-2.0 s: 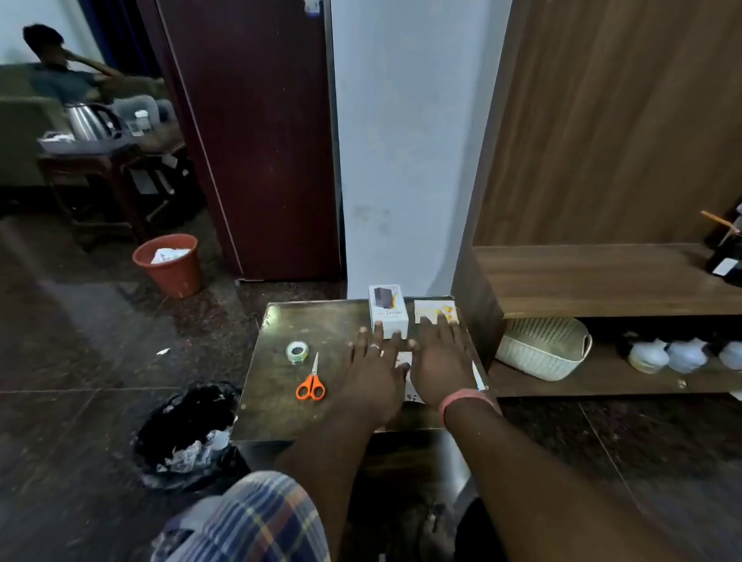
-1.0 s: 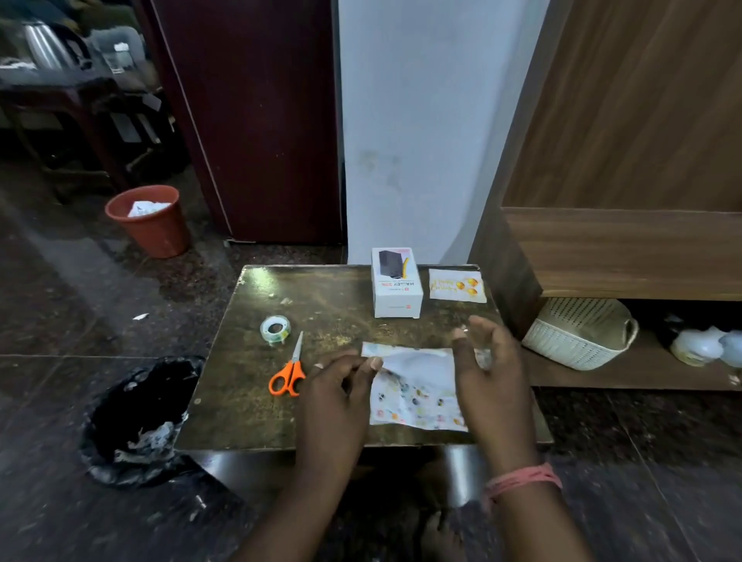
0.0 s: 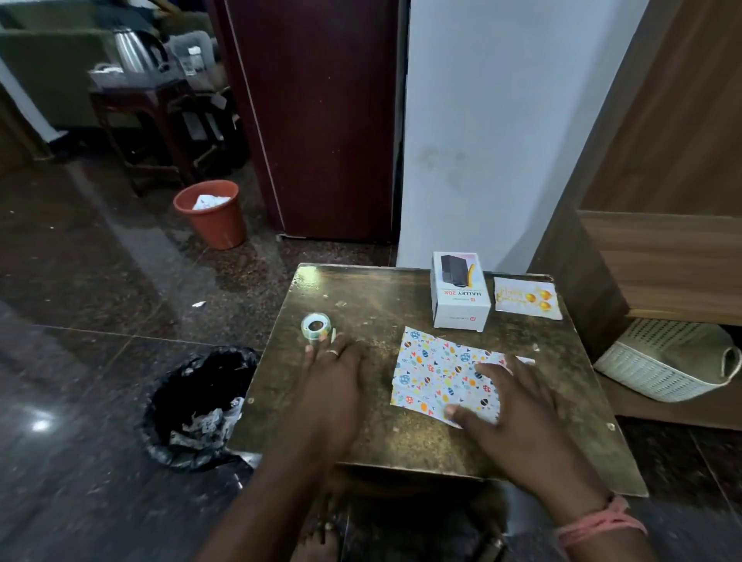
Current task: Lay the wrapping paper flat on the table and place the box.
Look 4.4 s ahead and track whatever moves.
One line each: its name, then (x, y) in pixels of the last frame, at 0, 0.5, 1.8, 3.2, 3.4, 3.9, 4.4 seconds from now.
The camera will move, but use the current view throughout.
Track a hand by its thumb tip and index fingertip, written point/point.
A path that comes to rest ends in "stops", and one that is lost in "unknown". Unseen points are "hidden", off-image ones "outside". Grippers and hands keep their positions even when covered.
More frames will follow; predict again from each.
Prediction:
patterned wrapping paper: (452, 378) (471, 387) (416, 331) (449, 402) (444, 399) (444, 398) (433, 387)
white product box: (459, 290) (459, 290) (459, 290) (459, 290) (459, 290) (449, 273) (480, 353)
orange-handled scissors: (333, 337) (333, 375) stops
left hand: (343, 379)/(360, 333) (433, 355)/(401, 301) (387, 316)/(402, 312) (432, 403)/(414, 366) (427, 406)/(408, 378) (432, 394)/(412, 341) (418, 383)/(391, 332)
right hand: (447, 407)/(472, 362) (503, 347)/(504, 376) (466, 417)/(489, 295) (446, 386)/(460, 355) (450, 385)/(464, 354) (429, 290)/(453, 265) (448, 375)/(485, 347)

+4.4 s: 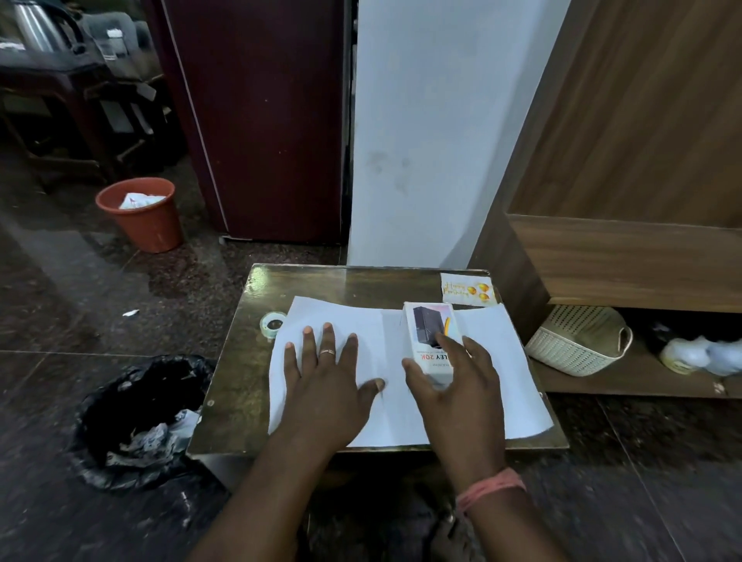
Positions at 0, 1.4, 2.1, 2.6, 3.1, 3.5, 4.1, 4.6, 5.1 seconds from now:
patterned wrapping paper: (394, 371) (435, 369) stops
white product box: (432, 340) (468, 343) (464, 324) (460, 315) (457, 317) (454, 309) (452, 327) (457, 317) (448, 305)
left hand: (378, 371)/(351, 326) (393, 356)/(378, 321) (419, 334)/(422, 327) (436, 336)/(425, 314) (432, 339)/(432, 317) (437, 340)/(429, 307) (412, 365)/(432, 297) (417, 336)/(392, 299) (429, 336)/(421, 305)
right hand: (406, 361)/(437, 333) (430, 366)/(463, 336) (474, 332)/(468, 328) (456, 321)/(464, 314) (473, 329)/(443, 329) (471, 324)/(443, 322) (487, 299)/(461, 299) (490, 309)/(475, 299) (470, 311)/(464, 301)

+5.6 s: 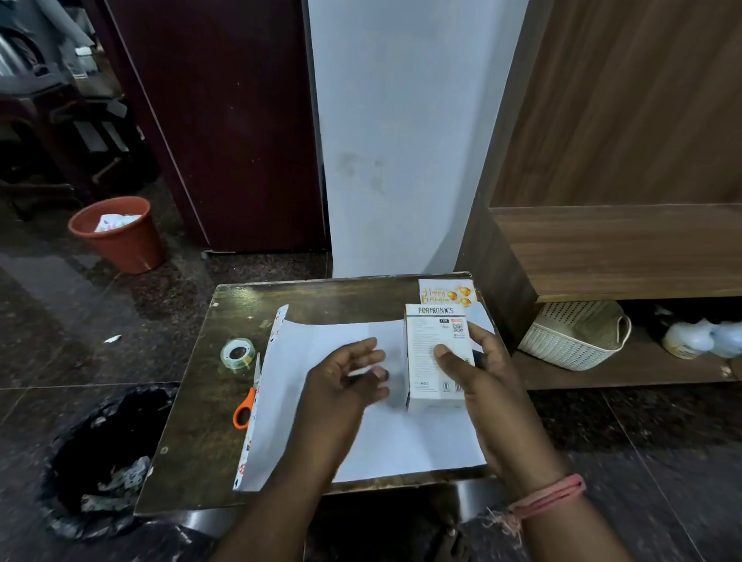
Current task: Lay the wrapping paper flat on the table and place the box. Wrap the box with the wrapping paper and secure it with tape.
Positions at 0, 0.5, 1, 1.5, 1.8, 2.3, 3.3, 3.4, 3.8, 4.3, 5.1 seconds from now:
patterned wrapping paper: (380, 408) (380, 408) (383, 381) (423, 365) (431, 368) (398, 408) (328, 387) (327, 386) (327, 392) (332, 390) (329, 401)
white product box: (438, 355) (427, 370) (428, 371) (429, 369) (429, 368) (430, 367) (424, 357) (424, 356) (427, 366) (426, 368) (432, 366)
left hand: (378, 371)/(376, 341) (304, 355)/(287, 316) (345, 309)/(326, 275) (400, 338)/(359, 313) (437, 413)/(404, 303) (395, 369)/(407, 312) (429, 394)/(427, 351) (428, 395)/(426, 350) (429, 393)/(424, 352) (428, 400)/(428, 361) (436, 401)/(431, 359)
right hand: (436, 350)/(449, 322) (437, 354)/(440, 338) (437, 355)/(440, 339) (430, 359)/(445, 334) (432, 357)/(444, 336) (423, 352)/(451, 339) (441, 354)/(443, 364) (439, 357)/(438, 355) (453, 377)/(446, 348) (435, 351)/(435, 324) (461, 398)/(445, 349)

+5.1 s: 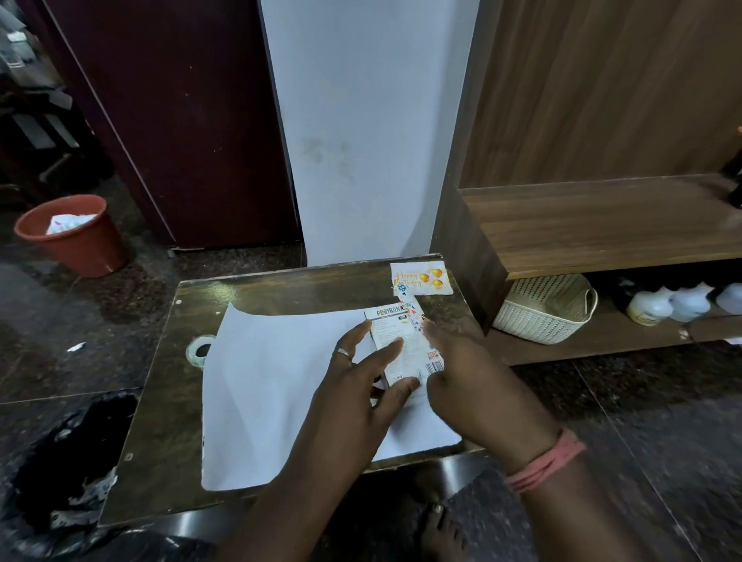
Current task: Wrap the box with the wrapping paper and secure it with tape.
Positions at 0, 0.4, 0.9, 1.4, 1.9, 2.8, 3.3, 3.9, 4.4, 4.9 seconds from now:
white product box: (403, 348) (399, 340) (408, 346) (403, 342) (410, 347) (413, 350) (396, 345) (402, 348) (409, 351) (383, 324)
left hand: (409, 382)/(403, 341) (409, 379)/(400, 342) (413, 379)/(403, 343) (416, 375)/(404, 342) (416, 376)/(403, 341) (418, 392)/(406, 344) (416, 393)/(414, 345) (414, 393)/(409, 347) (415, 386)/(426, 301) (409, 399)/(420, 314)
right hand: (434, 377)/(417, 330) (445, 346)/(426, 337) (434, 381)/(431, 354) (440, 376)/(422, 347) (447, 328)/(462, 331) (453, 345)/(423, 333) (435, 371)/(420, 341) (438, 387)/(428, 355) (465, 403)/(473, 322) (462, 408)/(441, 345)

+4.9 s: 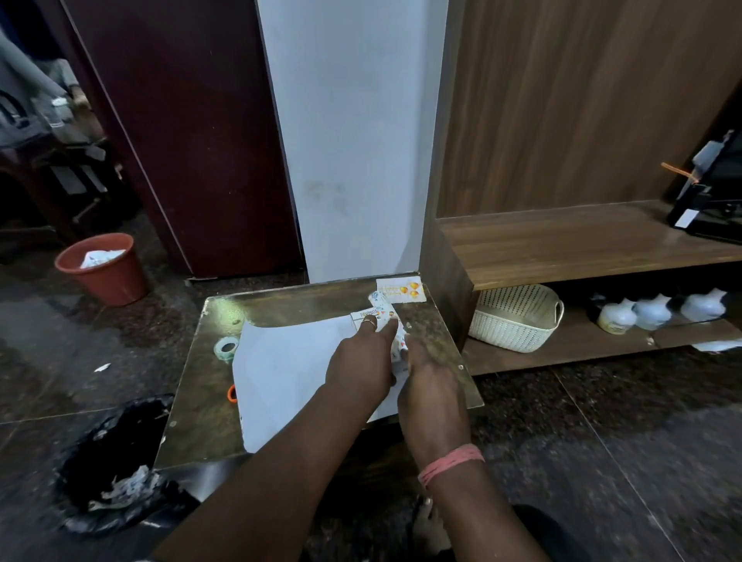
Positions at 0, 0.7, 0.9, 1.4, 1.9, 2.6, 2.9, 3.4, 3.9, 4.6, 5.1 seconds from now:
patterned wrapping paper: (307, 371) (307, 369) (305, 370) (329, 377) (332, 368) (391, 337) (391, 335) (397, 339) (374, 344) (330, 352) (314, 338)
white product box: (365, 320) (363, 319) (363, 318) (373, 345) (373, 345) hidden hidden hidden hidden hidden hidden
left hand: (386, 377)/(394, 312) (389, 379)/(386, 316) (385, 377)/(390, 318) (293, 354)/(289, 331) (278, 332)/(241, 289) (366, 314)/(361, 289) (378, 331)/(372, 307) (398, 334)/(391, 304) (372, 326)/(379, 326) (318, 336)/(326, 327) (290, 329)/(290, 322)
right hand: (420, 374)/(405, 330) (407, 335)/(400, 313) (401, 356)/(389, 320) (401, 345)/(389, 312) (399, 342)/(387, 318) (410, 341)/(419, 326) (401, 329)/(390, 313) (447, 272)/(400, 318) (402, 327)/(394, 316) (350, 341)/(363, 341) (362, 340)/(359, 342)

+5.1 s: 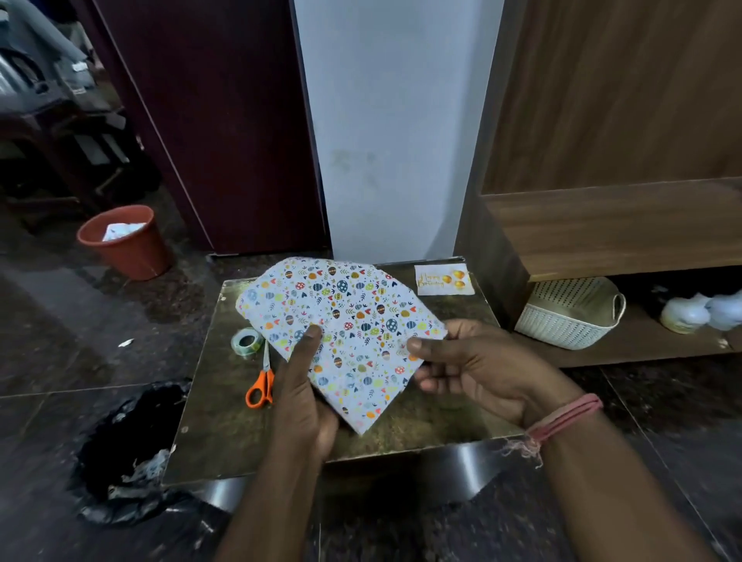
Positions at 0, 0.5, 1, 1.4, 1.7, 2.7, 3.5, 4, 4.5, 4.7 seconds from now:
patterned wrapping paper: (345, 336) (338, 346) (358, 349) (370, 340) (371, 341) (367, 343) (411, 349) (335, 399) (345, 378) (352, 377)
left hand: (318, 329)/(318, 317) (337, 337)/(335, 320) (338, 343)/(355, 322) (367, 337)/(356, 322) (370, 347)/(359, 323) (372, 337)/(367, 327) (401, 339)/(373, 324) (218, 334)/(239, 340) (260, 349)/(230, 314) (255, 340)/(231, 320)
right hand: (409, 350)/(402, 348) (386, 338)/(397, 334) (384, 358)/(380, 352) (389, 353)/(402, 347) (394, 345)/(404, 355) (391, 345)/(398, 351) (440, 330)/(448, 333) (327, 332)/(300, 353) (405, 340)/(423, 331) (406, 337)/(424, 325)

